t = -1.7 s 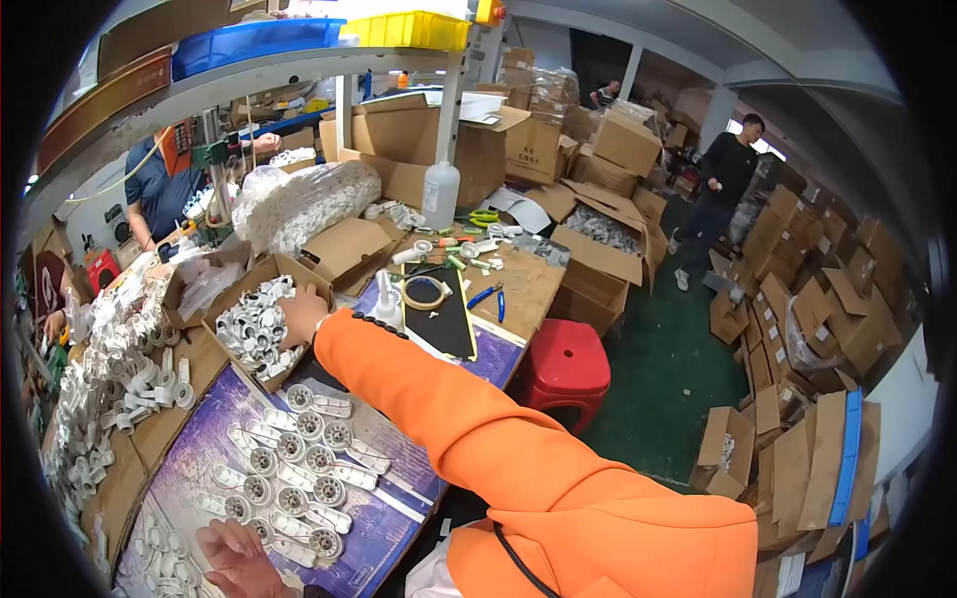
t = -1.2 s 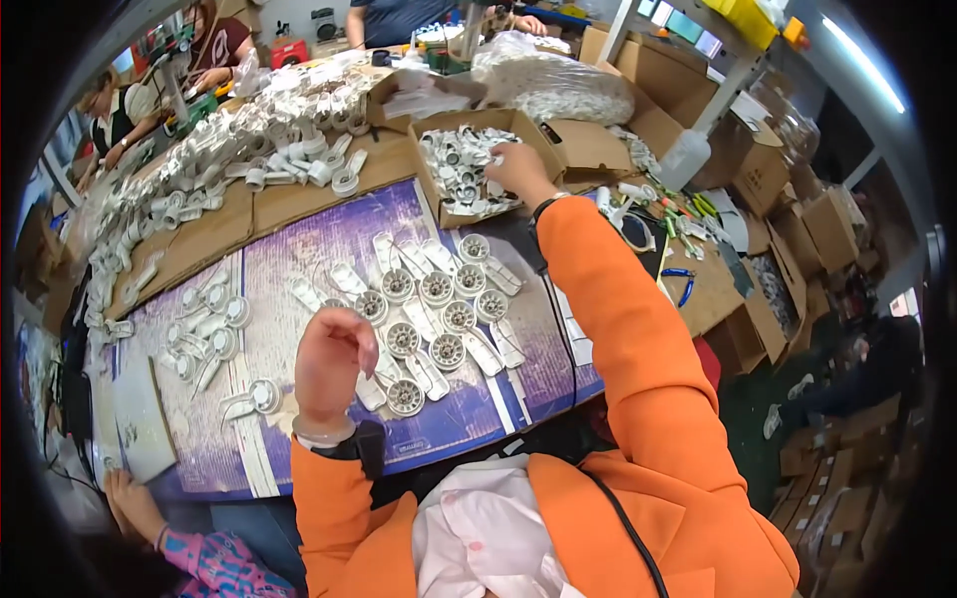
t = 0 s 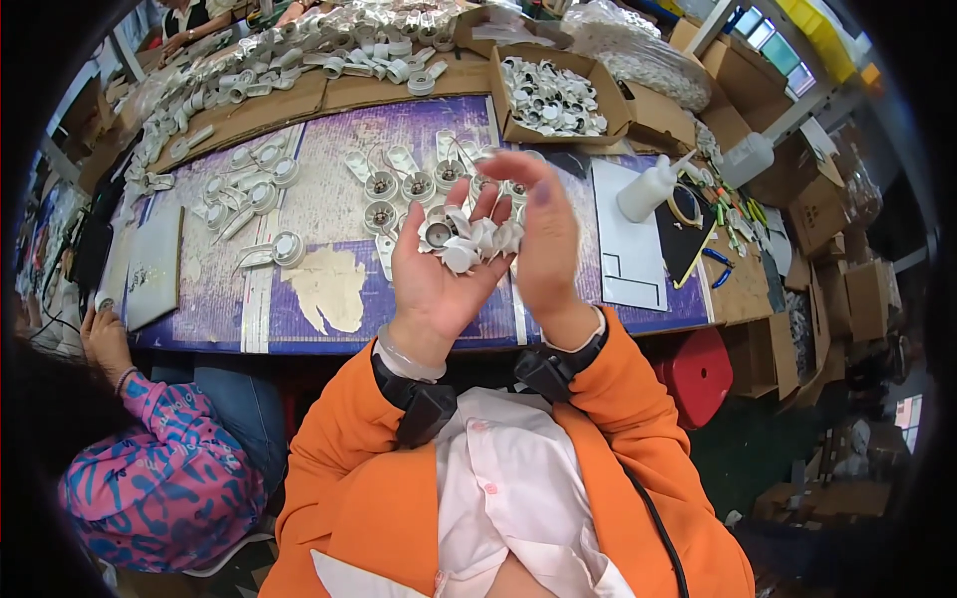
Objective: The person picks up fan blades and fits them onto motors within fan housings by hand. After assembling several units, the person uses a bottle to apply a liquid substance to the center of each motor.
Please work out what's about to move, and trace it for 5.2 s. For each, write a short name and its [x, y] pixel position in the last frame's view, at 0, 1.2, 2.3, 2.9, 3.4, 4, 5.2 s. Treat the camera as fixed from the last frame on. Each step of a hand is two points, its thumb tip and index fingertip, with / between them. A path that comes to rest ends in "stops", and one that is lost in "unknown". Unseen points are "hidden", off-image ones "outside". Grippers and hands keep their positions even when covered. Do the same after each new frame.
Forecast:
white plastic fan blade: hidden [576, 214] [536, 213] [536, 213] [536, 214] [536, 214] hidden
handful of white fan blades: [470, 239] [440, 242] [356, 254] [366, 259] [408, 264] [441, 269] [437, 281]
left hand: [420, 204]/[467, 185] [396, 206]/[440, 184] [310, 228]/[344, 196] [321, 232]/[354, 201] [359, 231]/[403, 207] [399, 225]/[450, 206] [441, 249]/[449, 224]
right hand: [512, 198]/[504, 155] [597, 221]/[575, 194] [534, 229]/[535, 202] [544, 247]/[539, 209] [557, 231]/[551, 206] [484, 288]/[466, 248] [550, 219]/[529, 200]

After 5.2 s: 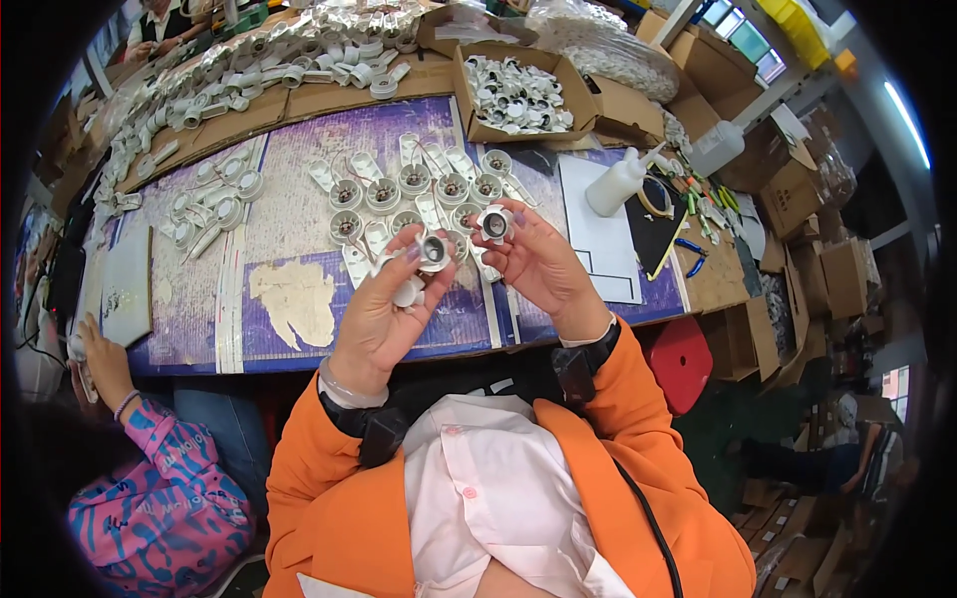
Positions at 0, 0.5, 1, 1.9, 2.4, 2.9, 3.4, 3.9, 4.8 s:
white plastic fan blade: [495, 224] [473, 214] [471, 215] hidden hidden hidden hidden hidden hidden
white plastic fan blade: [434, 250] [352, 242] [356, 243] [363, 243] [405, 252] [421, 255] [469, 195] [455, 245] [450, 249]
handful of white fan blades: [407, 289] [343, 286] [346, 286] [353, 286] [387, 291] [399, 299] [406, 293] [345, 293] [341, 292]
left hand: [409, 256]/[416, 229] [328, 252]/[339, 220] unknown
right hand: [519, 219]/[496, 201] [476, 221]/[471, 202] [473, 229]/[467, 207] [488, 247]/[470, 211] [472, 244]/[457, 208] [437, 280]/[424, 234] [463, 224]/[451, 187] [463, 255]/[446, 231] [460, 285]/[447, 229]

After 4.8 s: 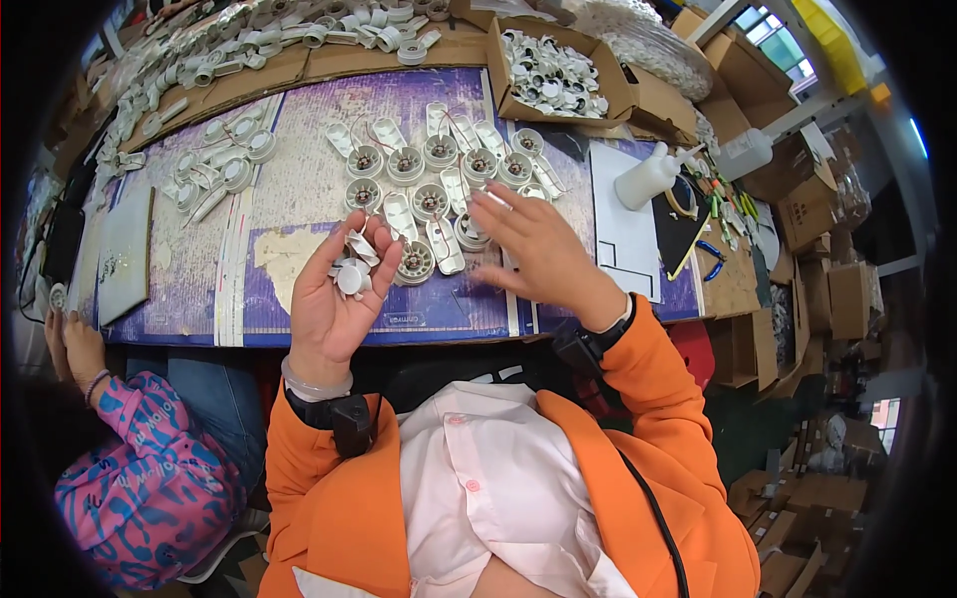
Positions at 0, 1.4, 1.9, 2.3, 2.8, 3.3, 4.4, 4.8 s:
white plastic fan blade: hidden hidden [424, 271] [463, 209] [422, 251] [417, 253] stops
handful of white fan blades: [354, 268] [369, 289] [394, 302] [390, 296] [312, 291] [337, 305] hidden hidden
left hand: [334, 236]/[357, 212] [355, 254]/[385, 234] [383, 254]/[426, 238] [375, 249]/[417, 234] [292, 251]/[315, 237] [329, 263]/[356, 258] [306, 249]/[337, 239] [310, 254]/[342, 244]
right hand: [481, 268]/[473, 207] [488, 246]/[481, 197] [444, 290]/[426, 248] [455, 257]/[450, 211] [429, 268]/[416, 240] [429, 272]/[413, 246] [425, 316]/[413, 253] [432, 306]/[420, 236]

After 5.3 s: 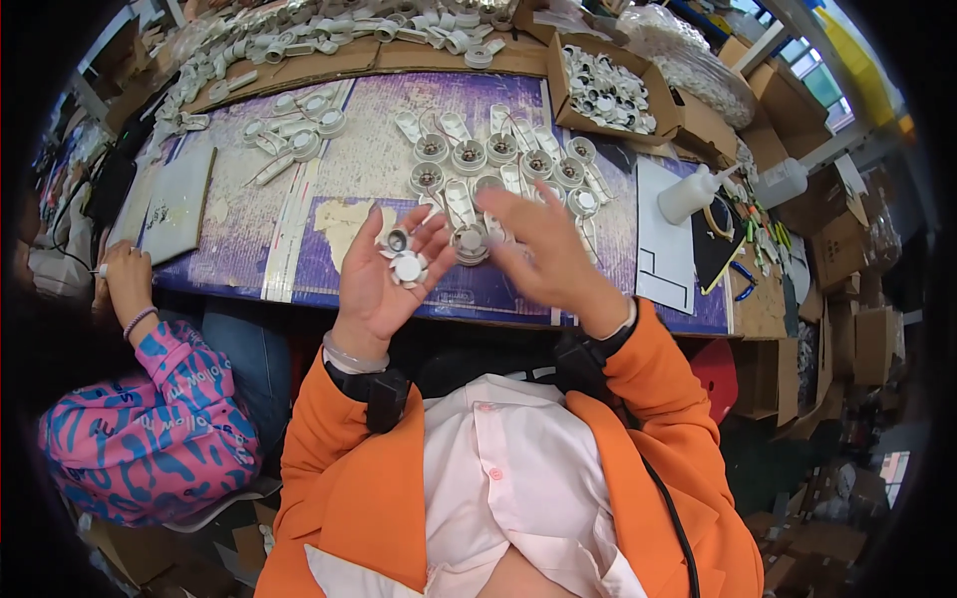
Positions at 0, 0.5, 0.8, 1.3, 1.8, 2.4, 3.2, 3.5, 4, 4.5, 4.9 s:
white plastic fan blade: [395, 242] [443, 242] [466, 241] [470, 241] [500, 177] [490, 189] stops
white plastic fan blade: [407, 269] [448, 276] [460, 276] [470, 282] [460, 269] hidden hidden [420, 249] [430, 250] [426, 175] [424, 175]
left hand: [374, 210]/[421, 208] [402, 206]/[474, 215] [412, 214]/[480, 223] [443, 241]/[487, 242] [444, 240]/[490, 236] unknown
right hand: [483, 255]/[477, 210] [453, 253]/[445, 228] [487, 254]/[472, 223] [505, 276]/[476, 253] [508, 195]/[497, 164] [496, 206]/[486, 177] [493, 240]/[487, 183] [493, 225]/[486, 183] [443, 266]/[420, 235] [434, 189]/[424, 167] [434, 194]/[425, 170]

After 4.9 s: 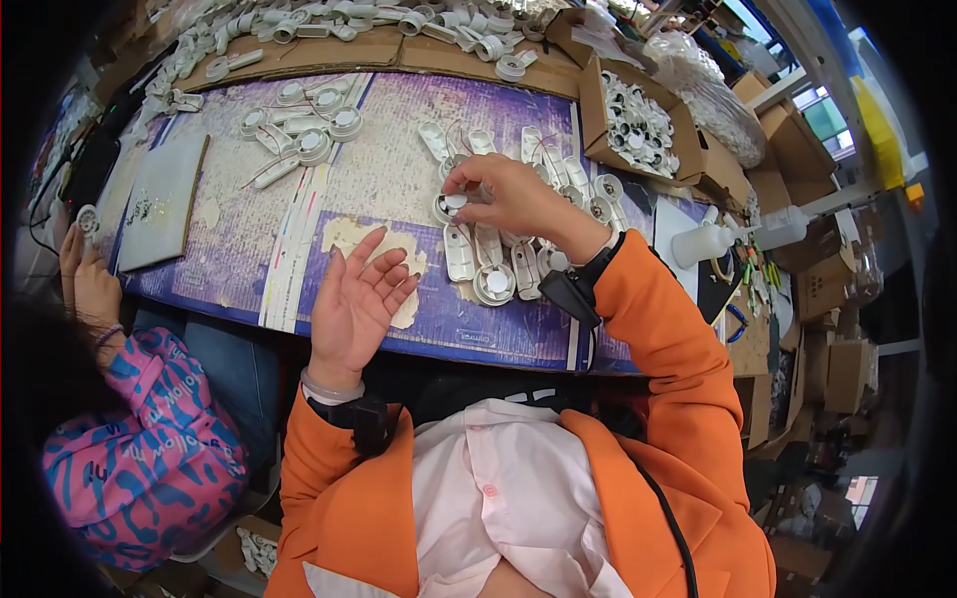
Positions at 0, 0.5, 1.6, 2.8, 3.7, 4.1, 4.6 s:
white plastic fan blade: hidden hidden hidden hidden [572, 294] [642, 211] [599, 206]
white plastic fan blade: hidden hidden hidden hidden [533, 307] [498, 300] [471, 288]
white plastic fan blade: hidden hidden hidden hidden [506, 322] [473, 319] [449, 309]
left hand: [333, 252]/[383, 233] [331, 252]/[381, 234] [326, 253]/[375, 235] [479, 242]/[525, 240] [521, 296]/[545, 286] [482, 290]/[515, 281] [448, 278]/[483, 266]
right hand: [458, 221]/[452, 194] [465, 247]/[456, 201] [614, 150]/[618, 132] [548, 275]/[537, 245] [567, 319]/[562, 273] [650, 217]/[641, 195] [590, 219]/[594, 198]

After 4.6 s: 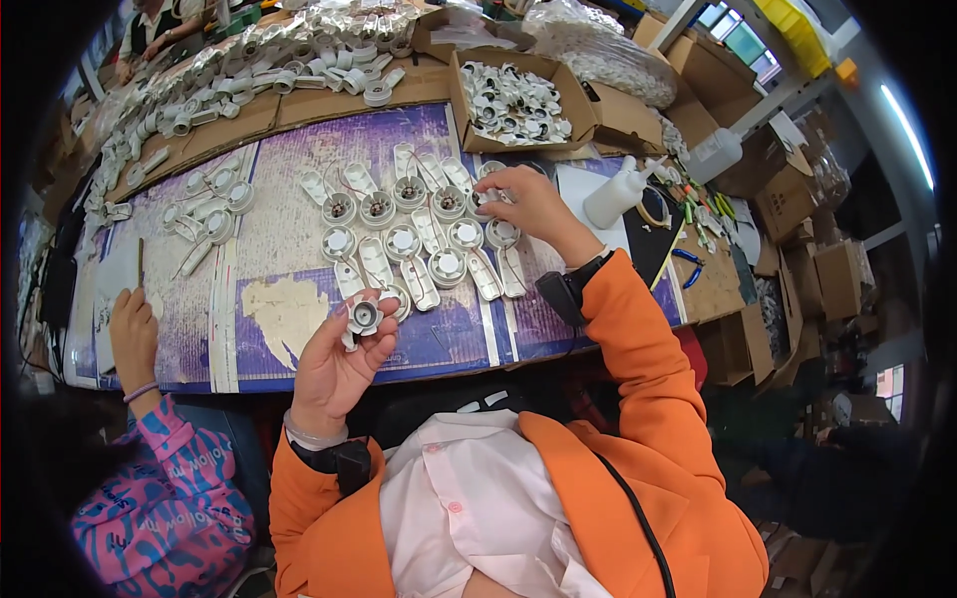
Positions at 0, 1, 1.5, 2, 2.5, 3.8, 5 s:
white plastic fan blade: [365, 314] [374, 311] [374, 309] [370, 310] [366, 311] [405, 291] [463, 175]
white plastic fan blade: [350, 338] [358, 334] [359, 333] [356, 333] [352, 334] [385, 315] [398, 318]
right hand: [484, 211]/[482, 189] [495, 238]/[490, 195] [492, 210]/[484, 190] [488, 210]/[484, 187] [488, 213]/[488, 192] [481, 238]/[471, 202] [467, 191]/[466, 164]

